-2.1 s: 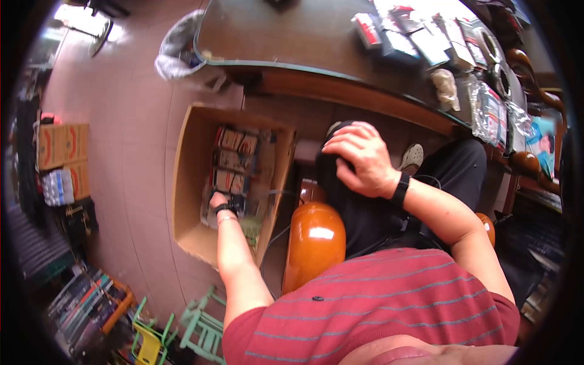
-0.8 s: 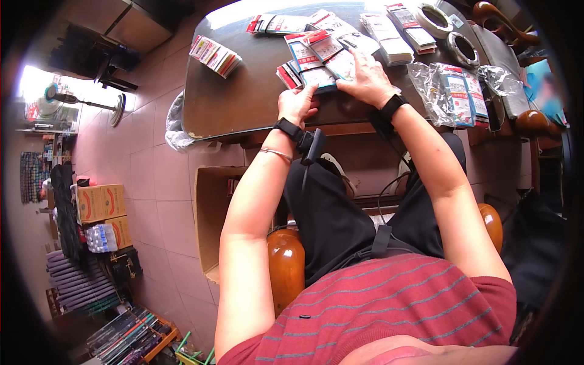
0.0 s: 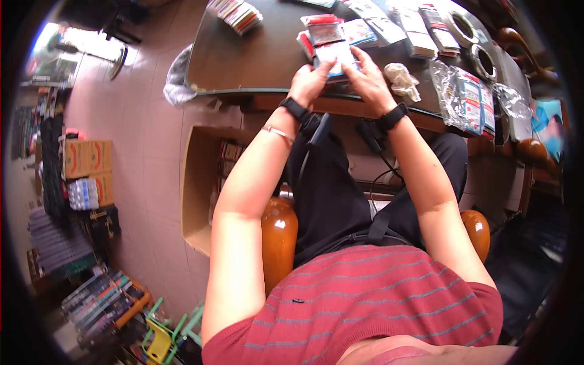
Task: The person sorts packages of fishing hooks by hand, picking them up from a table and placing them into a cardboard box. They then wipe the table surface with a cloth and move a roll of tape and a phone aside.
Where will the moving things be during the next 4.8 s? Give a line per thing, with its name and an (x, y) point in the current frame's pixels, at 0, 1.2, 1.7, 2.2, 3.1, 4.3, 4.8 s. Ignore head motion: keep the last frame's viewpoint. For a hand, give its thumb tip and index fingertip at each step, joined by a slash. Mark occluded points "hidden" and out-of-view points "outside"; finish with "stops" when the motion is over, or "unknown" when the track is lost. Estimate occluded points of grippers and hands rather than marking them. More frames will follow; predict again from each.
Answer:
thick bundle of red, white and blue hook packets: (330, 48) (235, 159) hidden hidden hidden hidden hidden
bundle of blue and white hook packets with red tops: (351, 35) (351, 35) (351, 35) (325, 50) (221, 182) (229, 185) (229, 185)
loose bunch of white printed hook packets: (376, 18) (376, 18) (376, 18) hidden hidden (366, 14) (337, 7)
left hand: (331, 63)/(328, 73) (235, 163)/(238, 168) (217, 147)/(214, 146) (234, 141)/(237, 136) (217, 181)/(223, 181) (200, 159)/(201, 154) (228, 126)/(233, 116)
right hand: (342, 64)/(350, 50) (266, 157)/(258, 139) (271, 151)/(264, 137) (336, 56)/(318, 33) (278, 145)/(270, 130) (364, 37)/(376, 30) (343, 39)/(346, 27)

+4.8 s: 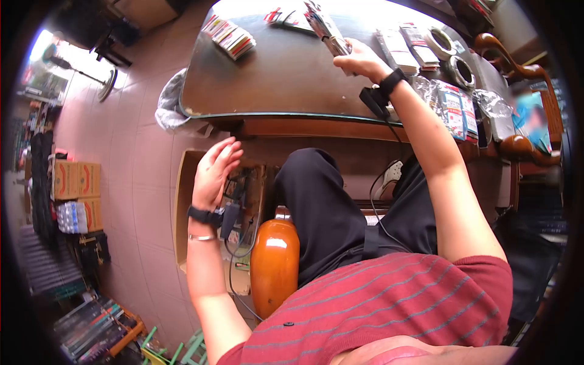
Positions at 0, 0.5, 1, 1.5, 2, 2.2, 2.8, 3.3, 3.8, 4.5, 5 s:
loose bunch of white printed hook packets: (328, 32) (183, 179) (222, 238) (224, 236) (222, 228) stops
thick stack of white hook packets: (397, 51) (397, 51) (397, 51) (397, 51) (397, 51) (397, 51) (397, 51) (397, 51) (397, 51) (394, 47) (368, 37)
crumpled white cloth: (388, 99) (388, 99) (388, 99) (388, 99) (388, 99) (388, 99) (363, 32) (312, 104) (368, 50) (362, 83) (362, 83)
rubber band: (337, 42) (337, 42) (337, 42) (337, 42) (337, 42) (337, 42) (337, 42) (290, 97) hidden hidden hidden
left hand: (228, 147)/(232, 138) (184, 182)/(186, 169) (223, 240)/(225, 242) (232, 239)/(231, 241) (211, 215)/(206, 215) (193, 195)/(181, 193) (337, 179)/(325, 125) (379, 192)/(382, 166) (405, 217)/(411, 186) (384, 202)/(385, 183) (373, 192)/(372, 176)
right hand: (334, 62)/(336, 51) (225, 178)/(214, 136) (276, 173)/(274, 158) (274, 173)/(271, 160) (287, 172)/(285, 154) (358, 118)/(359, 99) (369, 34)/(367, 27) (328, 113)/(312, 107) (370, 58)/(366, 49) (390, 45)/(398, 40) (365, 58)/(362, 50)

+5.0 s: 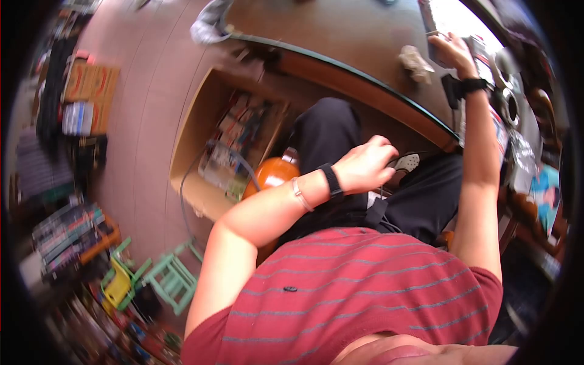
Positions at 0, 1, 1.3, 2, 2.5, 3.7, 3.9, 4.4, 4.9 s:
thick stack of white hook packets: (438, 27) (206, 136) (209, 127) (239, 109) hidden hidden hidden hidden hidden
banded stack of red and white hook packets: (480, 55) (480, 55) (480, 55) (478, 49) (444, 24) (224, 143) (224, 143) (224, 143) hidden
clear plastic bag of hook packets: (496, 132) (496, 132) (496, 132) (496, 132) (496, 132) (496, 132) (496, 132) (481, 131) (482, 122)
left hand: (390, 172)/(395, 155) (404, 177)/(404, 178) (403, 177)/(401, 182) (380, 188)/(389, 170) (379, 180)/(377, 176) (380, 196)/(381, 196) (382, 193)/(382, 192) (376, 200)/(388, 183) (374, 198)/(378, 191)
right hand: (428, 44)/(428, 36) (217, 151)/(223, 125) (217, 138)/(221, 115) (470, 51)/(479, 48) (441, 35)/(449, 49) (274, 90)/(267, 65) (425, 99)/(434, 78) (491, 145)/(495, 155) (491, 142)/(490, 143)

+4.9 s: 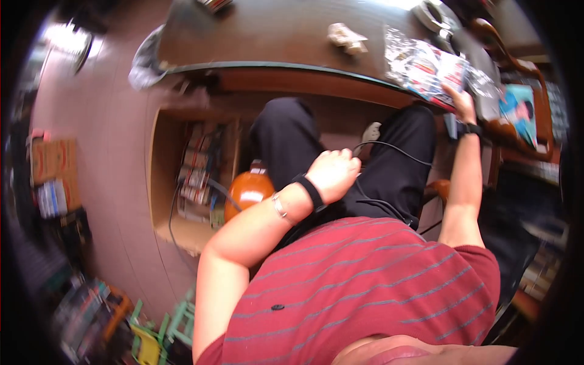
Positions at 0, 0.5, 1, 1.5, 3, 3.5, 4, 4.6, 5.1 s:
clear plastic bag of hook packets: (429, 69) (255, 71) (194, 173) stops
crumpled white cloth: (347, 38) (347, 38) (347, 38) (313, 53) (380, 58) (458, 91) (466, 87) (474, 94) (454, 39)
empty clear plastic wrapper: (483, 86) (483, 86) (483, 86) (483, 86) (483, 86) (483, 86) (479, 77) (477, 78) outside
left hand: (349, 176)/(349, 168) (357, 185)/(355, 181) (364, 173)/(363, 171) (352, 176)/(351, 168) (350, 179)/(356, 159) (348, 176)/(353, 155) (340, 170)/(338, 157) (346, 168)/(349, 148) (341, 165)/(338, 162)
right hand: (444, 84)/(443, 85) (278, 70)/(263, 54) (205, 129)/(196, 117) (323, 61)/(318, 48) (373, 80)/(388, 62) (466, 87)/(469, 88) (464, 74)/(461, 73) (480, 89)/(483, 84) (463, 18)/outside

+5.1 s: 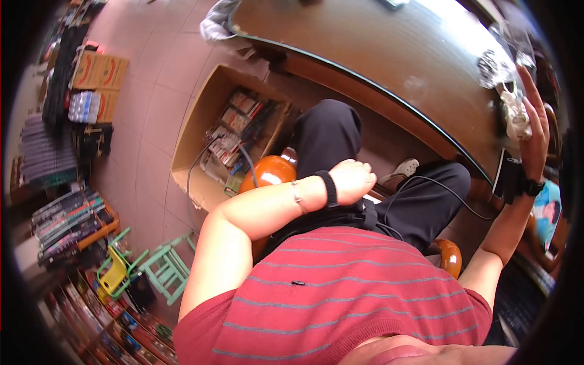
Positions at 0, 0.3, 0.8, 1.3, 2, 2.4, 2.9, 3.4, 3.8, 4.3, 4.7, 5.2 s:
crumpled white cloth: (515, 114) (336, 79) (308, 52) (396, 12) outside outside outside (286, 4) (259, 94) (283, 92) (300, 90) (313, 96)
empty clear plastic wrapper: (507, 53) (307, 40) (293, 90) (319, 111) stops
slim bundle of hook packets with red tops: outside outside outside outside outside outside outside outside (232, 103) (251, 146) (260, 142) (260, 142)
tall stack of red and yellow hook packets: outside outside outside outside outside outside outside (280, 10) (235, 114) (254, 151) (262, 145) (262, 145)
left hand: (364, 187)/(363, 183) (367, 192)/(365, 188) (368, 192)/(370, 188) (371, 179)/(369, 175) (372, 177)/(368, 172) (378, 180)/(374, 177) (377, 180)/(373, 178) (376, 189)/(376, 183) (380, 191)/(381, 186) (388, 194)/(390, 190) (386, 194)/(386, 189) (375, 180)/(372, 175)
right hand: (529, 99)/(522, 72) (322, 50)/(299, 27) (287, 35)/(287, 29) (382, 1)/(397, 1) outside outside outside outside (235, 99)/(226, 86) (247, 141)/(244, 138) (283, 86)/(281, 81) (320, 119)/(314, 113)

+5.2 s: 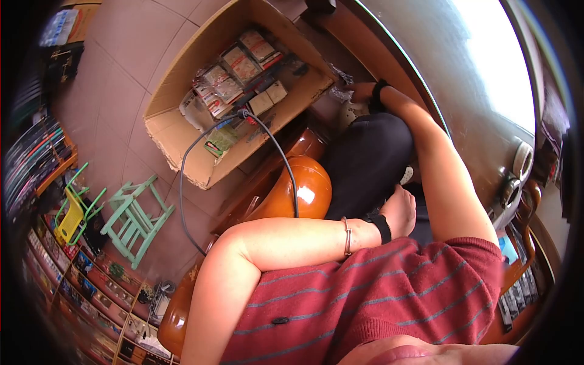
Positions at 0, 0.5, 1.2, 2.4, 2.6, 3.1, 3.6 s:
crumpled white cloth: (369, 89) (382, 106) (345, 101) (482, 176) (488, 201) (485, 206) (485, 206)
empty clear plastic wrapper: (340, 84) (359, 75) hidden hidden hidden hidden hidden
left hand: (404, 219)/(400, 207) (403, 220)/(401, 206) (394, 226)/(398, 221) (411, 247)/(430, 236) (405, 265)/(431, 252) (297, 260)/(314, 236) (293, 257)/(278, 199)
right hand: (350, 103)/(342, 90) (383, 96)/(376, 86) (345, 80)/(347, 80) (480, 187)/(482, 173) (493, 212)/(495, 203) (425, 270)/(434, 257) (405, 292)/(424, 277)

